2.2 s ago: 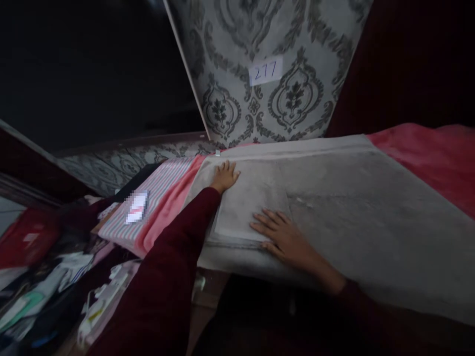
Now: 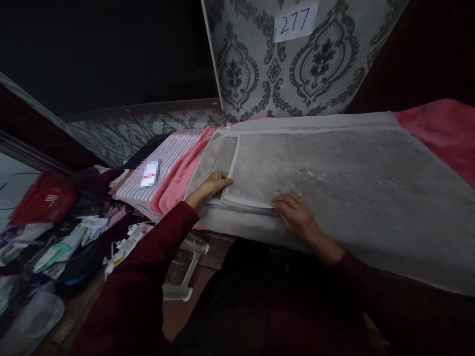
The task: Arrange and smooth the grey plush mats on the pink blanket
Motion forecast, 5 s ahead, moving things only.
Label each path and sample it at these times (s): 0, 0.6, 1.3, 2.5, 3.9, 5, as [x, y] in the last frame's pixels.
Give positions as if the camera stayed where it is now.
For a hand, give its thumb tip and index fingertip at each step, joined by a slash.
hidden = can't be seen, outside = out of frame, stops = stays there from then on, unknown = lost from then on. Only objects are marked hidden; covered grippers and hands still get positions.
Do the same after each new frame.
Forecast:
left hand: [236, 183]/[231, 184] [233, 186]/[228, 187] [230, 190]/[226, 188] [250, 154]/[250, 142] [237, 201]/[240, 186] [244, 216]/[246, 198]
right hand: [277, 206]/[268, 206] [276, 209]/[266, 208] [270, 196]/[262, 183] [246, 207]/[232, 195] [272, 225]/[259, 210] [236, 153]/[232, 145]

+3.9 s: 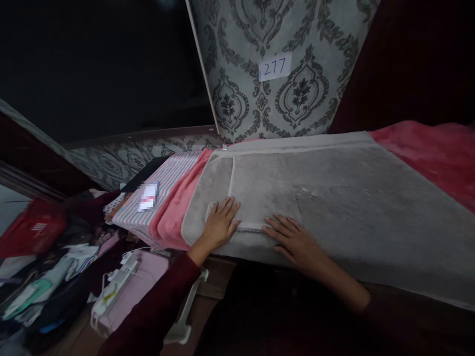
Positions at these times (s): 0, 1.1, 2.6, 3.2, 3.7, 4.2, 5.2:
folded grey plush mat: [252, 194] [252, 194] [252, 194] [253, 191] [251, 191] [257, 195] [354, 159]
left hand: [237, 221]/[239, 205] [246, 235]/[246, 217] [243, 232]/[246, 216] [248, 233]/[248, 214] [256, 219]/[261, 200] [257, 224]/[271, 208] [295, 221]/[307, 194]
right hand: [274, 244]/[260, 229] [234, 173]/[230, 165] [268, 190]/[268, 177] [286, 209]/[286, 203] [284, 204]/[284, 204] [294, 184]/[278, 191] [363, 120]/[354, 103]

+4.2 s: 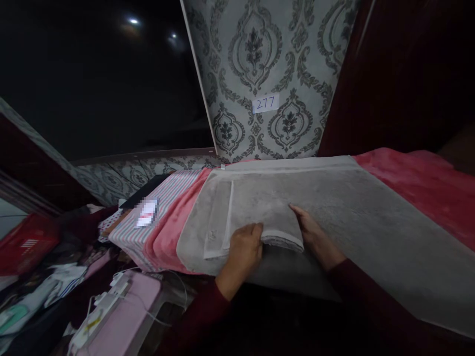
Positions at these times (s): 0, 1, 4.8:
folded grey plush mat: [252, 214] [328, 185] [268, 219]
left hand: [252, 242]/[265, 226] [283, 239]/[292, 214] [231, 190]/[225, 195]
right hand: [286, 204]/[273, 210] [336, 152]/[327, 138] [306, 186]/[309, 195]

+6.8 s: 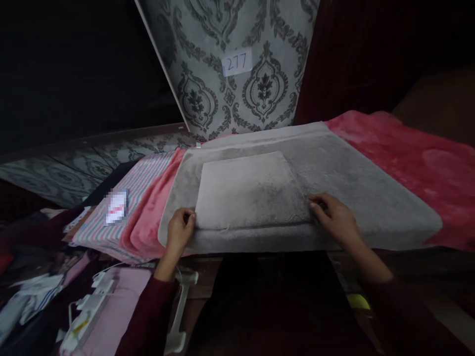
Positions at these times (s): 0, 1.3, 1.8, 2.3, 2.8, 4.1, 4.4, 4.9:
left hand: [194, 213]/[194, 215] [218, 196]/[215, 184] [253, 175]/[248, 164] [214, 169]/[211, 165] [280, 203]/[279, 186] [259, 183]/[258, 167] [251, 184]/[245, 170] [217, 172]/[213, 166]
right hand: [308, 203]/[306, 202] [272, 189]/[263, 174] [258, 172]/[255, 163] [258, 170]/[255, 162] [285, 172]/[285, 161] [260, 174]/[257, 164] [260, 177]/[257, 166] [260, 172]/[257, 161]

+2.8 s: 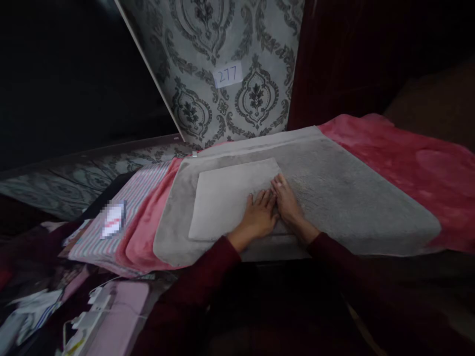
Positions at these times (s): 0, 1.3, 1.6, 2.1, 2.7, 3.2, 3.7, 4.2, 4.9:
left hand: [276, 211]/[274, 194] [254, 191]/[253, 176] [246, 193]/[241, 178] [213, 181]/[209, 175] [218, 178]/[216, 172] [205, 192]/[200, 182] [197, 200]/[194, 195] [202, 195]/[200, 193] [240, 185]/[238, 173]
right hand: [279, 180]/[279, 168] [255, 182]/[252, 172] [256, 185]/[252, 174] [255, 179]/[252, 169] [252, 173]/[252, 166] [253, 172]/[253, 165] [273, 172]/[274, 165] [270, 171]/[267, 172] [291, 200]/[295, 198]

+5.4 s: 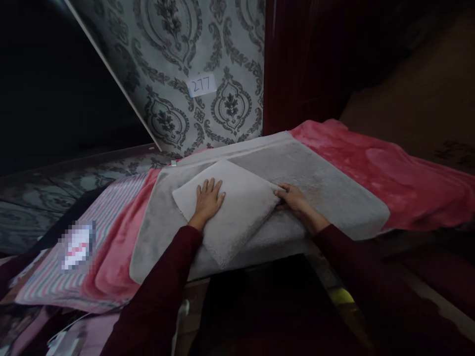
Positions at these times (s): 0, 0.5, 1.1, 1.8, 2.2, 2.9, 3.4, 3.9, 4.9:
left hand: [223, 193]/[220, 181] [222, 194]/[220, 182] [245, 229]/[249, 213] [243, 225]/[251, 213] [242, 224]/[250, 213] [207, 194]/[207, 185] [201, 178]/[199, 177] [205, 183]/[207, 185] [203, 182]/[206, 181]
right hand: [273, 193]/[272, 188] [273, 192]/[275, 192] [279, 186]/[277, 189] [288, 200]/[286, 197] [270, 204]/[265, 206] [256, 203]/[256, 201] [255, 207]/[257, 205] stops

